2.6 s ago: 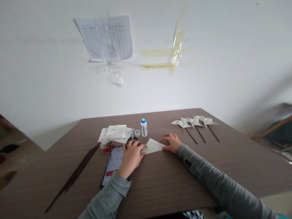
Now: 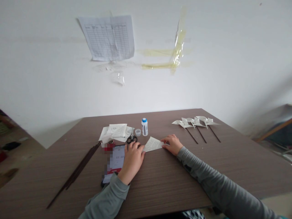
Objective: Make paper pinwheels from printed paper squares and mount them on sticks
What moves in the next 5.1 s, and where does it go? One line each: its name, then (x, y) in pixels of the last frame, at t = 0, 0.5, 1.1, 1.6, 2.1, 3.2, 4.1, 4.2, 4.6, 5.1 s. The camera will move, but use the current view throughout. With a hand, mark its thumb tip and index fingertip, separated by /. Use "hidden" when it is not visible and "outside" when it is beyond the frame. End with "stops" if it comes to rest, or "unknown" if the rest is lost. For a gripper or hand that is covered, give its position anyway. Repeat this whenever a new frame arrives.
printed paper square: (153, 145) (153, 144) (153, 144) (153, 145) (155, 151) (154, 150) (156, 148) (156, 149) (155, 151) (155, 151)
left hand: (140, 151)/(144, 148) (140, 151)/(145, 147) (140, 151)/(144, 148) (141, 147)/(144, 150) (143, 153)/(145, 151) (150, 158)/(148, 146) (146, 153)/(145, 142) (145, 153)/(146, 142) (145, 152)/(148, 145) (145, 154)/(152, 149)
right hand: (163, 146)/(159, 142) (163, 146)/(159, 143) (163, 145)/(161, 145) (162, 143)/(164, 149) unknown

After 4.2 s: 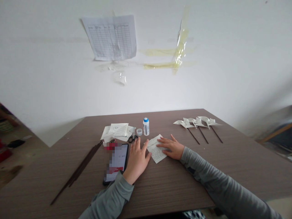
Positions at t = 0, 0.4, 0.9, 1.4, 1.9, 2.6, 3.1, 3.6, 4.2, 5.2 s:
left hand: (147, 152)/(148, 142) (147, 151)/(150, 145) (147, 153)/(154, 149) (155, 163)/(154, 148) (156, 160)/(154, 149) (149, 150)/(149, 154) (145, 148)/(148, 148) (144, 149)/(150, 144) (145, 149)/(149, 150) (144, 150)/(149, 152)
right hand: (162, 153)/(154, 147) (161, 150)/(154, 148) (162, 152)/(157, 150) (165, 158)/(161, 150) (164, 159)/(161, 151) (162, 145)/(163, 148) (163, 145)/(164, 148) (162, 145)/(159, 142) (161, 148)/(158, 145) (160, 147)/(156, 144)

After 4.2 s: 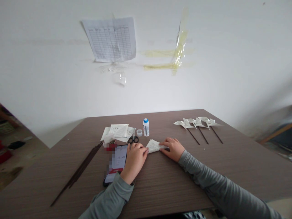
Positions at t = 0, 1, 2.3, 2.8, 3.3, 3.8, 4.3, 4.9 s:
right hand: (161, 149)/(158, 146) (160, 148)/(156, 145) (157, 150)/(156, 146) (159, 150)/(159, 140) (162, 149)/(163, 140) (166, 147)/(165, 140) (171, 147)/(167, 139) (162, 147)/(160, 142)

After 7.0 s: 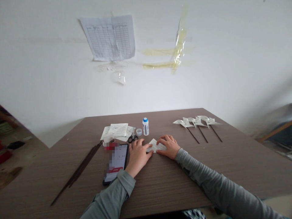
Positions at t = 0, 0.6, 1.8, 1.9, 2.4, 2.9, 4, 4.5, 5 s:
left hand: (150, 151)/(151, 146) (145, 151)/(149, 146) (137, 147)/(142, 144) (141, 147)/(145, 144) (150, 151)/(150, 147) (149, 152)/(150, 146) (137, 155)/(145, 148) (140, 150)/(147, 145) (150, 149)/(151, 146)
right hand: (155, 152)/(155, 146) (156, 152)/(155, 146) (158, 152)/(156, 145) (158, 152)/(155, 145) (156, 152)/(154, 145) (157, 152)/(155, 145) (171, 148)/(165, 144) (167, 147)/(162, 144) (157, 149)/(155, 144)

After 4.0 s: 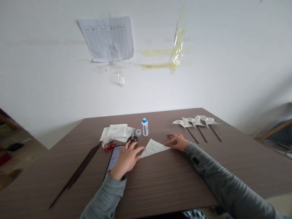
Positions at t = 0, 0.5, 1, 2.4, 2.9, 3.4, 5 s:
left hand: (136, 156)/(144, 149) (139, 150)/(147, 145) (149, 150)/(150, 147) (138, 151)/(142, 146) (135, 152)/(139, 147) (135, 152)/(141, 145) (138, 152)/(143, 147)
right hand: (170, 148)/(164, 145) (166, 147)/(161, 144) (156, 149)/(154, 145) (166, 148)/(162, 141) (169, 147)/(163, 142) (169, 146)/(162, 142) (165, 146)/(164, 146)

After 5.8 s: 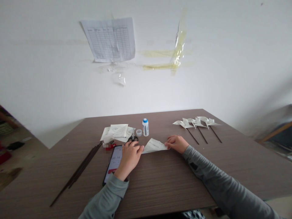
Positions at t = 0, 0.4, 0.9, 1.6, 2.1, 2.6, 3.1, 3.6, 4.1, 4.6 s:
printed paper square: (154, 147) (156, 153) (156, 152) (154, 150) stops
left hand: (139, 147)/(143, 150) (142, 155)/(143, 152) (146, 154)/(152, 149) (153, 154)/(151, 143) (153, 154)/(148, 143) (152, 154)/(154, 145) (151, 154)/(148, 143) (151, 154)/(147, 142) (151, 153)/(147, 143) (135, 144)/(135, 140)

